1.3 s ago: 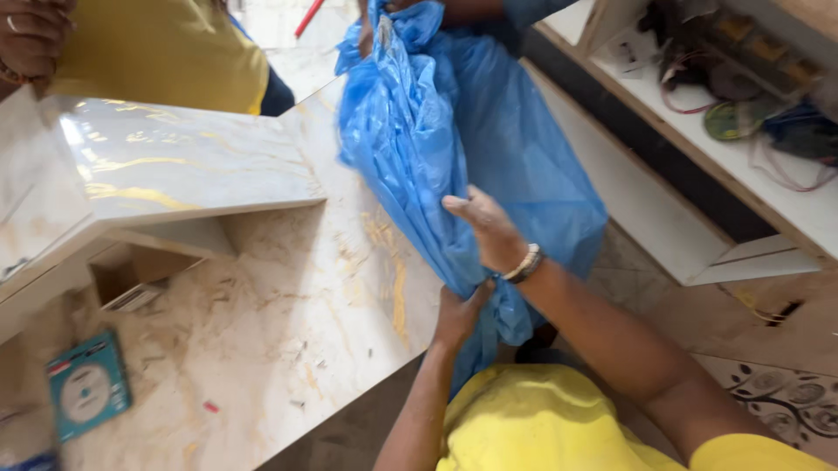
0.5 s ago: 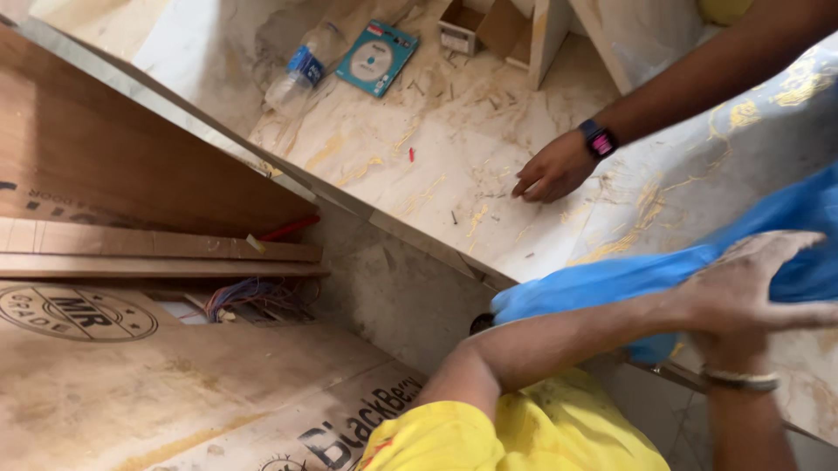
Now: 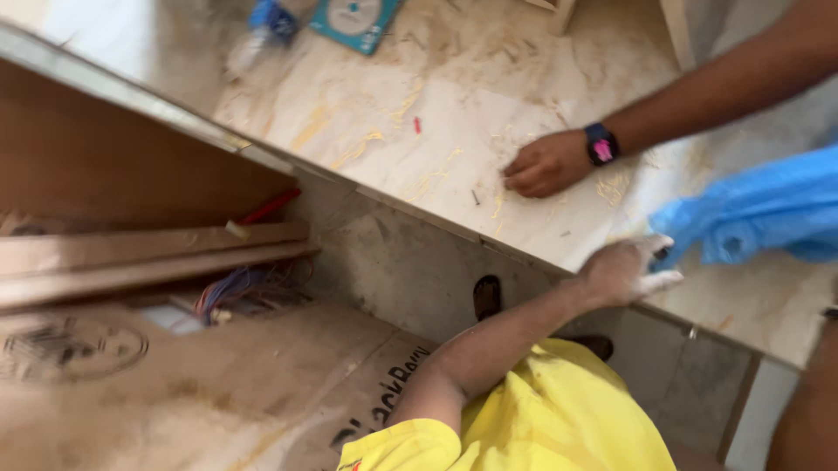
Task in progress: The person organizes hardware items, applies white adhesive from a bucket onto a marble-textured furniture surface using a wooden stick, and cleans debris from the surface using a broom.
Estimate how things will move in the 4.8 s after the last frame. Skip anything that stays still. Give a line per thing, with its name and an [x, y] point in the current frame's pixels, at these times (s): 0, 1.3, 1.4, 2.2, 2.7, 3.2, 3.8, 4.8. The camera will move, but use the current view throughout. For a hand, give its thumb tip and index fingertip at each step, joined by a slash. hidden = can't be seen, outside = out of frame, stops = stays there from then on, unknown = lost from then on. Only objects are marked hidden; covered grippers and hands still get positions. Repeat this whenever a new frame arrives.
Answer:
small white piece: hidden hidden hidden hidden hidden hidden [453, 168] [471, 145]
left hand: [679, 281]/[666, 242] [598, 245]/[593, 236] [600, 245]/[594, 236] [524, 231]/[531, 236] [497, 179]/[482, 171] [461, 171]/[453, 157] [464, 148]/[463, 165] [499, 113]/[500, 124]

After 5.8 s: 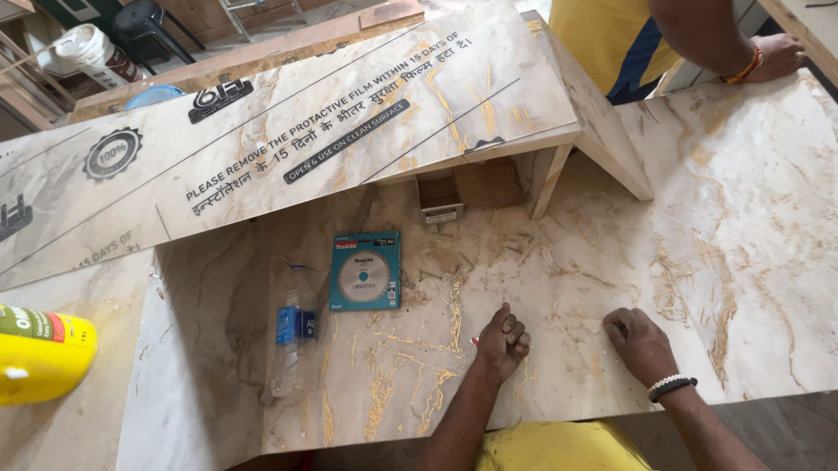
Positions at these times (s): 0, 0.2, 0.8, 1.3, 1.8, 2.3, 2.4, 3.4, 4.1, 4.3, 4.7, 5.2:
teal Makita saw blade pack: [364, 271] [364, 271] [364, 271] [364, 271] [364, 271] [364, 271] [364, 271] [354, 281] [403, 366] [384, 386] [381, 382] [377, 380]
small open cardboard box: [446, 194] [446, 194] [446, 194] [446, 194] [446, 194] [446, 194] [446, 194] [470, 244] [583, 306] [592, 291] stops
small white piece: [528, 338] [528, 338] [453, 347] [461, 333] [428, 336] [397, 339] [408, 328] hidden hidden hidden hidden hidden
bunch of small nails and screws: [439, 272] [439, 272] [439, 272] [439, 272] [432, 294] [415, 297] [417, 294] stops
left hand: [505, 303]/[506, 326] [513, 313]/[530, 323] [446, 320]/[453, 336] [443, 313]/[462, 314] [405, 324]/[408, 342] [385, 317]/[394, 324] [396, 304]/[405, 309] [362, 293]/[314, 271] [364, 349]/[367, 353] [347, 380]/[350, 374] [340, 371]/[334, 364] [364, 347]/[360, 339]
right hand: [608, 327]/[609, 323] [560, 333]/[558, 326] [509, 253]/[517, 228] [477, 302]/[476, 294] [425, 299]/[439, 267] [418, 303]/[419, 291] [424, 298]/[428, 291] [481, 275]/[473, 261] [581, 336]/[577, 318] [484, 344]/[485, 316] [457, 223]/[478, 195] [550, 233]/[548, 230]

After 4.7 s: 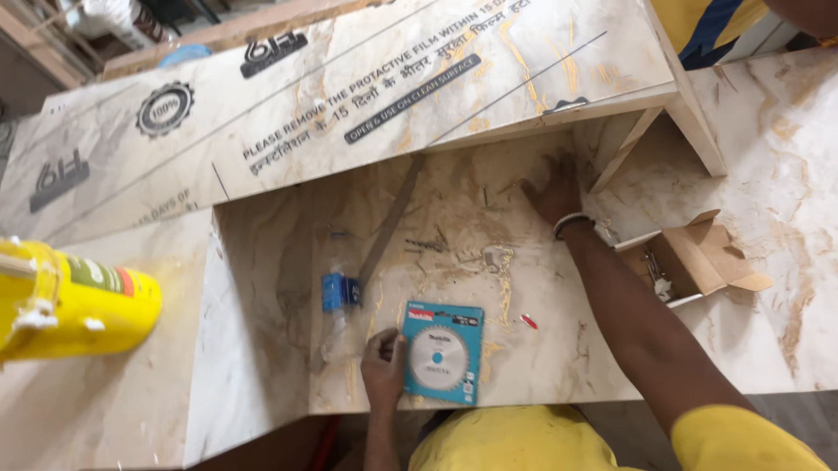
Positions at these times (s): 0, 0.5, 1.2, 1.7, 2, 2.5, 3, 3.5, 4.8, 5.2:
teal Makita saw blade pack: [440, 352] [444, 346] [502, 350] [502, 350] [502, 350] [502, 350] [502, 350] [502, 350] [502, 350] [490, 365]
short dark metal bit: hidden hidden hidden [801, 296] outside outside hidden hidden hidden hidden
left hand: [400, 339]/[393, 332] [429, 317]/[424, 309] [596, 332]/[559, 286] [597, 341]/[570, 293] [584, 338]/[573, 303] [581, 347]/[573, 330] [819, 372]/[810, 353] [735, 342]/[718, 347] [825, 346]/[803, 336] [521, 370]/[487, 357]
right hand: [520, 190]/[545, 160] [629, 202]/[625, 199] [632, 141]/[634, 126] [802, 295]/[791, 288] outside outside outside outside outside [616, 354]/[613, 311]

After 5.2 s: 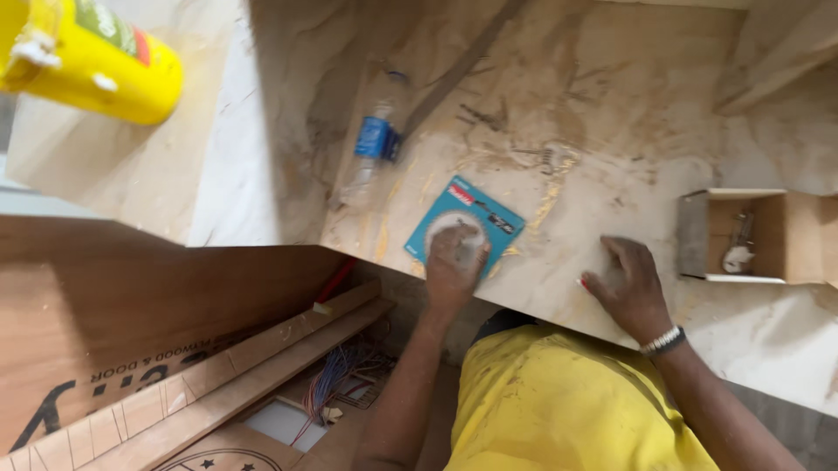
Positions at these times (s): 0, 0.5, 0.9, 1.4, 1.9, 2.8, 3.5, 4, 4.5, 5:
teal Makita saw blade pack: [465, 233] [453, 253] [309, 195] [78, 176] [113, 171] [127, 176] stops
thin twist drill bit: [481, 116] [481, 116] [476, 110] [494, 121] [515, 135] hidden hidden hidden hidden hidden
left hand: [491, 251]/[469, 229] [442, 255]/[419, 233] [283, 231]/[294, 218] [108, 203]/[97, 192] [138, 226]/[169, 220] [401, 377]/[408, 382] [425, 369]/[427, 369] [437, 367]/[438, 364] [414, 380]/[414, 374] [381, 184]/[339, 152]
right hand: [583, 276]/[604, 239] [520, 232]/[524, 207] [490, 129]/[493, 114] [493, 79]/[504, 74] [521, 152]/[519, 148] [513, 220]/[516, 216] [540, 224]/[539, 222] [549, 227]/[547, 225] [556, 222]/[552, 206] [552, 223]/[551, 216]

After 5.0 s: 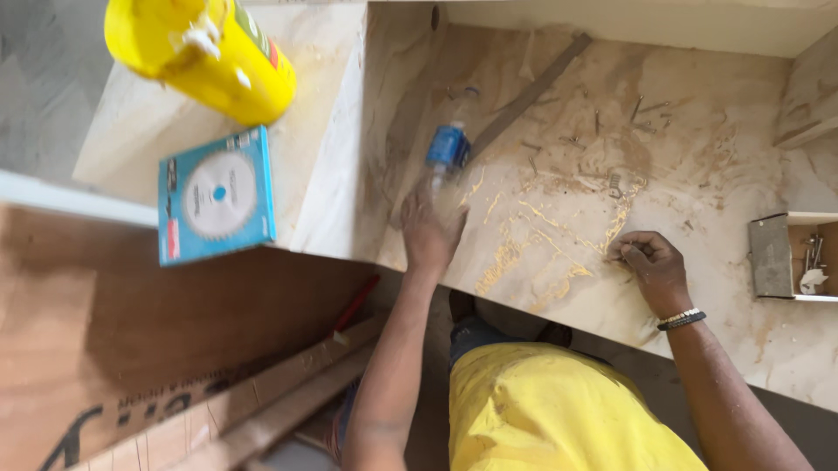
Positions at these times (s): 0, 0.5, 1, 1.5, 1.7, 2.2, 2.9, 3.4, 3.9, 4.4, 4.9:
clear water bottle with blue label: [446, 152] [518, 162] [626, 121] [759, 94] [777, 93] [791, 78] stops
long grey-brown strip: [498, 127] [498, 127] [498, 127] [498, 127] [498, 127] [498, 127] [544, 165] [498, 182] [494, 216] [452, 156] [523, 131]
bunch of small nails and screws: [602, 173] [602, 173] [602, 173] [602, 173] [602, 173] [602, 173] [602, 173] [602, 173] [570, 183] [596, 168] [606, 173]
left hand: [467, 209]/[427, 176] [491, 215]/[468, 165] [587, 176]/[574, 118] [756, 134]/[742, 76] [769, 126]/[760, 70] [597, 103]/[582, 66] [513, 122]/[482, 81] [527, 112]/[514, 87] [563, 210]/[557, 177] [585, 105]/[586, 89] [579, 216]/[564, 210]
right hand: [626, 248]/[623, 241] [606, 253]/[599, 247] [628, 261]/[621, 258] [639, 282]/[643, 278] [646, 282]/[647, 278] [662, 265]/[665, 262] [619, 140]/[634, 119] [537, 107]/[537, 82] [587, 207]/[591, 179] [655, 217]/[681, 197] [645, 192]/[656, 179]

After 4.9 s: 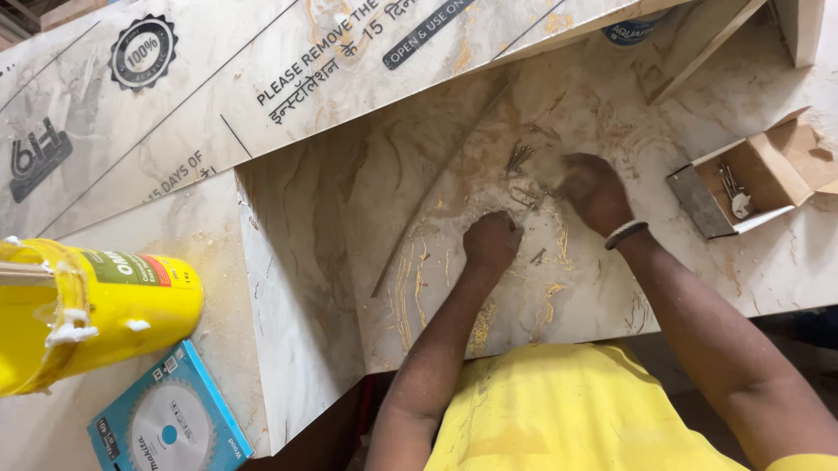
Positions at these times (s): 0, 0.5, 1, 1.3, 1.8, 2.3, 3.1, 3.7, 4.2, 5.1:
small open cardboard box: [740, 186] [740, 186] [740, 186] [740, 186] [740, 186] [690, 189] stops
bunch of small nails and screws: [526, 183] [535, 183] [541, 174] [541, 170] [518, 165] [694, 196] [674, 211] [674, 211] [674, 211] hidden
left hand: [524, 231]/[509, 230] [506, 175]/[502, 167] [528, 167]/[518, 153] [524, 177]/[516, 163] [512, 165]/[509, 161] [711, 191]/[689, 183] [524, 261]/[513, 221] [579, 246]/[575, 237] [547, 277]/[542, 238] [528, 244]/[523, 238]
right hand: [568, 184]/[571, 169] [588, 227]/[606, 190] [541, 197]/[545, 190] [551, 194]/[554, 186] [629, 201]/[626, 194] [746, 207]/[751, 188] [541, 267]/[539, 219] [579, 258]/[583, 248] [646, 260]/[651, 254] [553, 255]/[549, 244]

